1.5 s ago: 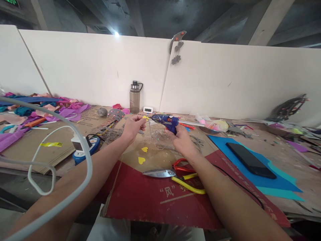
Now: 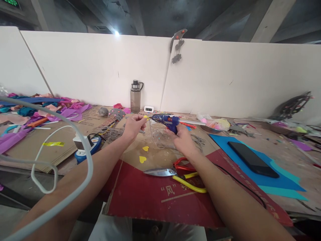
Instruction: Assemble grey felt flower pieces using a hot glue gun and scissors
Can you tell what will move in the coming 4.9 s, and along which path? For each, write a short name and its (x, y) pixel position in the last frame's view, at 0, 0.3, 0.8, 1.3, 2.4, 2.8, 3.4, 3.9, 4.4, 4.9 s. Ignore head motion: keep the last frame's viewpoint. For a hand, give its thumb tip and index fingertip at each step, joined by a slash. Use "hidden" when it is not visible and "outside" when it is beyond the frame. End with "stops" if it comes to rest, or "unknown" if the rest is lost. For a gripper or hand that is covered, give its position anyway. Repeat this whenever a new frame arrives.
blue hot glue gun: (168, 120) (167, 121) (169, 119) (168, 120) (165, 128) (165, 130) stops
yellow felt heart on grey string: (146, 116) (146, 117) (146, 117) (147, 117) (159, 123) (160, 124) stops
left hand: (148, 118)/(145, 122) (148, 118)/(146, 122) (148, 119)/(145, 122) (149, 118)/(146, 122) (161, 124)/(157, 127) (164, 126)/(161, 127) (165, 128)/(162, 130) (165, 127)/(161, 130) (165, 128)/(163, 130) (166, 129)/(163, 131)

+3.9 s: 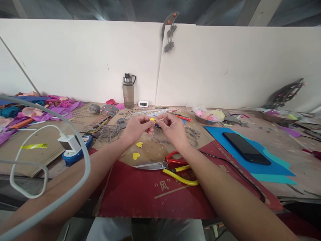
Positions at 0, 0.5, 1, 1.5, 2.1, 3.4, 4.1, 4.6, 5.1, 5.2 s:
right hand: (158, 121)/(157, 120) (158, 121)/(157, 122) (157, 121)/(158, 123) (160, 122)/(159, 123) (158, 121)/(158, 124) (160, 119)/(159, 123) (161, 119)/(163, 126) (160, 118)/(162, 130) (160, 115)/(165, 131) (160, 115)/(165, 131)

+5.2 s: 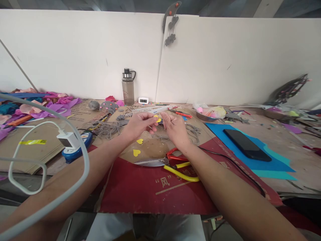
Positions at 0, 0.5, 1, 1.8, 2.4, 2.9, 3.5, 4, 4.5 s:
yellow felt heart on grey string: (157, 118) (155, 117) (157, 118) (155, 120) (154, 123) (154, 120) (155, 119) (150, 115) (148, 110)
left hand: (161, 118)/(157, 124) (159, 116)/(155, 121) (160, 117)/(157, 122) (157, 120)/(155, 123) (159, 122)/(156, 124) (157, 120)/(153, 120) (158, 120)/(156, 120) (152, 112)/(150, 114) (149, 108)/(148, 111)
right hand: (161, 111)/(166, 128) (158, 118)/(161, 117) (162, 115)/(162, 121) (159, 118)/(160, 123) (158, 119)/(158, 124) (159, 119)/(159, 120) (159, 118)/(159, 121) (158, 118)/(158, 122) (155, 122)/(153, 129)

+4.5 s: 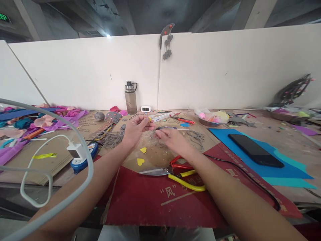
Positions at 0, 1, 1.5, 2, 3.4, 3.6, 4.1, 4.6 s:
blue hot glue gun: hidden (186, 107) (165, 115) (163, 119) stops
yellow felt heart on grey string: (150, 119) (145, 119) (143, 118) stops
left hand: (151, 117)/(150, 120) (146, 117)/(145, 120) (143, 115)/(143, 118) stops
right hand: (158, 130)/(156, 137) (180, 119)/(180, 116) (164, 124)/(161, 122) (162, 127)/(161, 122) stops

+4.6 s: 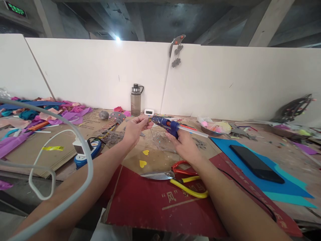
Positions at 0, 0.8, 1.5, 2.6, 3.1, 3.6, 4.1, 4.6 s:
blue hot glue gun: (167, 124) (171, 129) hidden hidden hidden hidden hidden hidden
yellow felt heart on grey string: (149, 120) (151, 121) (155, 122) (159, 126) (159, 127) (161, 129) (161, 129) (152, 122)
left hand: (151, 118)/(150, 120) (151, 120)/(151, 122) (155, 123)/(155, 123) (161, 125)/(158, 128) (158, 125)/(158, 128) (162, 125)/(162, 129) (163, 127)/(161, 129) (153, 119)/(150, 121)
right hand: (167, 132)/(165, 126) (170, 133)/(174, 136) (159, 127)/(162, 125) (163, 126)/(163, 132) (162, 126)/(162, 133) (165, 127)/(165, 131) (164, 128)/(163, 130) (162, 131)/(160, 135)

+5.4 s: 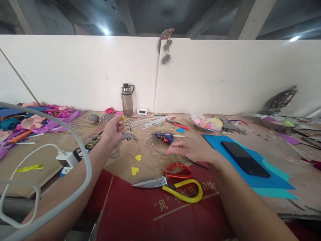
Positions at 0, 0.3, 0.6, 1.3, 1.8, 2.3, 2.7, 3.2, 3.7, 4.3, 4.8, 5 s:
blue hot glue gun: (164, 137) (164, 136) (166, 132) (162, 127) (161, 129) (159, 130) (159, 131) (159, 131) (160, 131) (166, 124) (167, 135) hidden
yellow felt heart on grey string: (123, 118) (141, 127) (142, 128) (139, 126) stops
left hand: (123, 116)/(119, 118) (140, 125)/(139, 128) (142, 126)/(141, 129) (138, 123)/(137, 127) (138, 124)/(138, 126) (139, 123)/(139, 125) (139, 124)/(139, 125) (138, 124)/(139, 126) (139, 124)/(139, 126) (136, 122)/(136, 125) (136, 125)/(136, 126) (136, 125)/(138, 126)
right hand: (170, 146)/(174, 150) (166, 139)/(172, 141) (169, 139)/(171, 139) (161, 138)/(159, 136) (161, 140)/(159, 137) (160, 141)/(159, 137) (159, 142)/(158, 135) (159, 142)/(158, 136) (159, 141)/(158, 136) (164, 135)/(164, 136) (169, 132)/(175, 135) (149, 129)/(153, 125)

